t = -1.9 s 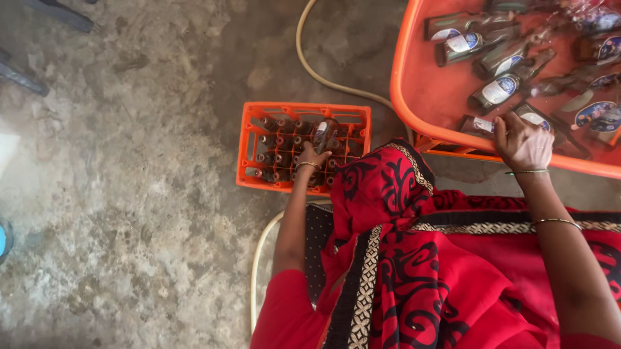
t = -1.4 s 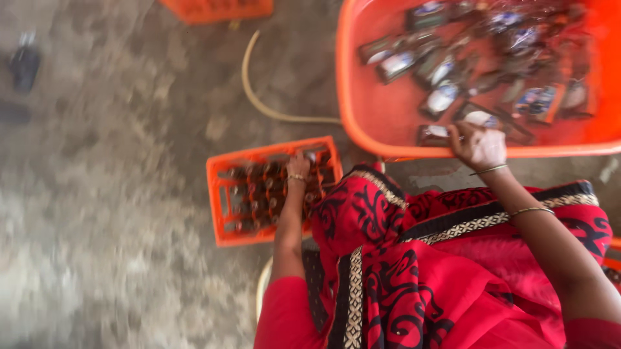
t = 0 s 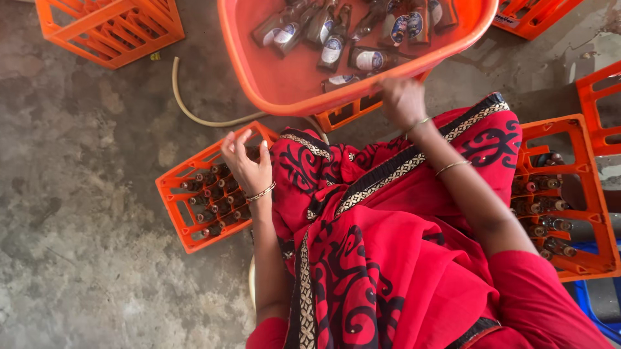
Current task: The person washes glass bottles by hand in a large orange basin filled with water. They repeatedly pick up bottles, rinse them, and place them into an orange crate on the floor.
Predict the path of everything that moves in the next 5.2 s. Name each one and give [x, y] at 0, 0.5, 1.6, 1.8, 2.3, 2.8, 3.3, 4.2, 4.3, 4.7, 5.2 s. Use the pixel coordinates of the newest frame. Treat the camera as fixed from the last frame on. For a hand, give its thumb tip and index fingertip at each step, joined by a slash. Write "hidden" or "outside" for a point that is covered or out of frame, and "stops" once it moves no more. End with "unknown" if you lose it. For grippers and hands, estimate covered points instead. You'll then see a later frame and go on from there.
glass bottle with blue-white label: [376, 59] [376, 59] [376, 59] [376, 59] [376, 59] [376, 59] [362, 64] [315, 89] [311, 91] [293, 95] [284, 109]
left hand: [265, 142]/[249, 131] [282, 208]/[281, 211] [283, 127]/[282, 129] [257, 107]/[255, 107] [324, 56]/[310, 34] [315, 59]/[305, 68] [316, 83]/[308, 93] [302, 109]/[285, 86] [299, 110]/[282, 87] [283, 107]/[264, 84] [273, 120]/[257, 97]
right hand: [380, 89]/[373, 87] [325, 186]/[323, 181] outside outside outside outside [370, 63]/[387, 47] [336, 83]/[336, 68] [335, 87]/[330, 70] [328, 91]/[325, 75] [323, 100]/[320, 89]

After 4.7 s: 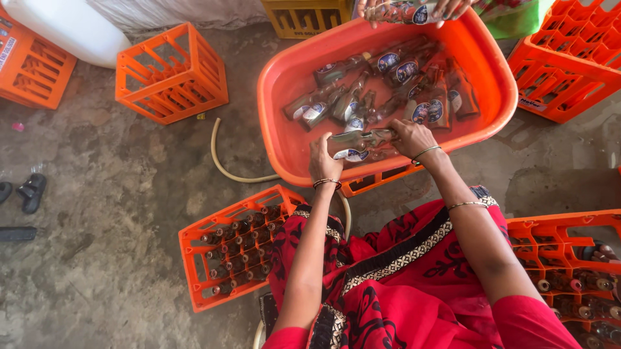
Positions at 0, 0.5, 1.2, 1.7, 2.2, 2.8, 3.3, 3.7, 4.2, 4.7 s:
glass bottle with blue-white label: [359, 142] [348, 154] [331, 170] [323, 176] [319, 181] [314, 179] [301, 171] [295, 165] stops
left hand: [342, 154]/[328, 130] [332, 165]/[319, 142] [316, 179]/[303, 157] [306, 186]/[295, 163] [304, 188]/[290, 166] [299, 186]/[282, 164] [289, 179]/[272, 157] [286, 176]/[265, 156] [285, 176]/[264, 157] [281, 176]/[260, 157]
right hand: [390, 141]/[389, 125] [384, 149]/[381, 138] [364, 168]/[362, 154] [356, 178]/[355, 162] [356, 177]/[352, 168] [345, 179]/[341, 165] [328, 178]/[331, 159] [335, 161]/[327, 146] [329, 169]/[327, 145] [329, 165]/[323, 147]

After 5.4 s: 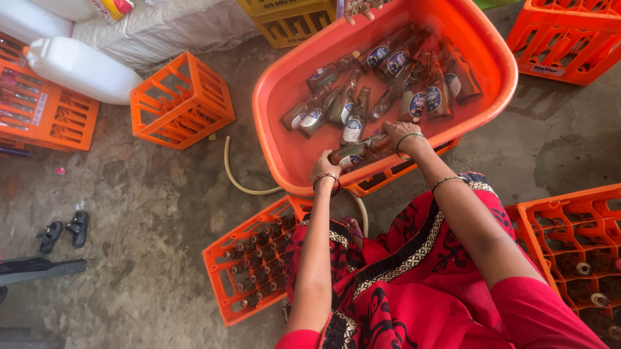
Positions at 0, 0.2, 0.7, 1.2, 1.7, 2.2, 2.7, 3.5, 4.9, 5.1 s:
glass bottle with blue-white label: [356, 152] [359, 147] [359, 146] [358, 149] [355, 141] [354, 122] [358, 116] [365, 112] [369, 126] [370, 127]
left hand: [346, 159]/[330, 145] [342, 152]/[330, 140] [338, 149]/[330, 145] [335, 153]/[330, 153] [338, 151]/[330, 151] [342, 140]/[320, 123] [347, 129]/[327, 111] [352, 125]/[336, 103] [361, 138]/[343, 114] [363, 139]/[344, 114]
right hand: [383, 144]/[380, 127] [384, 147]/[382, 125] [382, 142]/[384, 126] [390, 133]/[389, 128] [367, 139]/[378, 123] [374, 120]/[376, 100] [387, 112]/[385, 92] [393, 115]/[398, 95] [402, 128]/[404, 114] [406, 124]/[404, 115]

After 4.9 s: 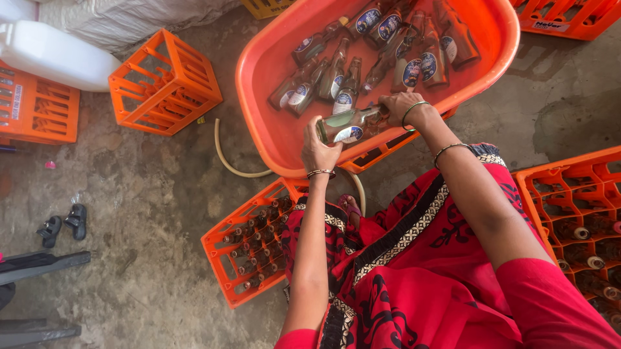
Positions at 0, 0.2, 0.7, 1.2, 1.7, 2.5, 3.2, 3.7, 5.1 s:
glass bottle with blue-white label: [347, 125] [349, 126] [355, 132] [359, 131] [362, 129] [360, 129] [364, 130] [366, 128] [375, 108]
left hand: [339, 139]/[318, 116] [341, 140]/[320, 116] [350, 145]/[327, 126] [340, 132]/[332, 130] [340, 131]/[337, 135] [337, 131]/[334, 134] [341, 131]/[337, 134] [342, 130]/[338, 133] [354, 111]/[348, 119]
right hand: [381, 124]/[384, 109] [386, 120]/[383, 110] [390, 119]/[387, 110] [402, 135]/[396, 116] [386, 132]/[386, 111] [385, 133]/[386, 114] [388, 128]/[391, 113] [394, 128]/[391, 114] [378, 104]/[379, 82]

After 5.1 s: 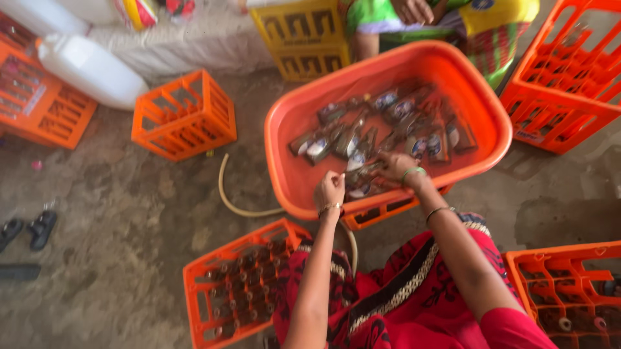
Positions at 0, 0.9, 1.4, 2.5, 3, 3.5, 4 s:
glass bottle with blue-white label: [362, 174] [352, 164] [356, 176] [364, 178] [364, 179] [362, 182] [363, 185]
left hand: [344, 173]/[337, 178] [339, 173]/[314, 158] [338, 180]/[325, 165] [350, 192]/[336, 168] [348, 194]/[337, 169] [345, 196]/[336, 168] [345, 199]/[335, 170]
right hand: [365, 170]/[369, 152] [383, 145]/[383, 134] [394, 169]/[387, 156] [401, 164]/[401, 153] [397, 169]/[398, 162] [394, 173]/[396, 167] [394, 178]/[395, 171]

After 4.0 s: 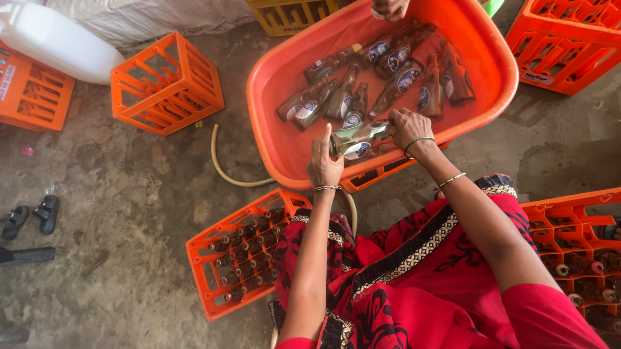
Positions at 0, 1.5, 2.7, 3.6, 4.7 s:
glass bottle with blue-white label: [358, 139] [324, 158] [330, 158] [326, 134] [340, 131]
left hand: [340, 154]/[327, 124] [313, 167]/[305, 158] [321, 187]/[317, 160] [300, 138]/[289, 126] [307, 138]/[294, 117]
right hand: [391, 128]/[392, 121] [339, 154]/[338, 138] [332, 151]/[333, 134] [365, 122]/[371, 114] [379, 127]/[387, 112]

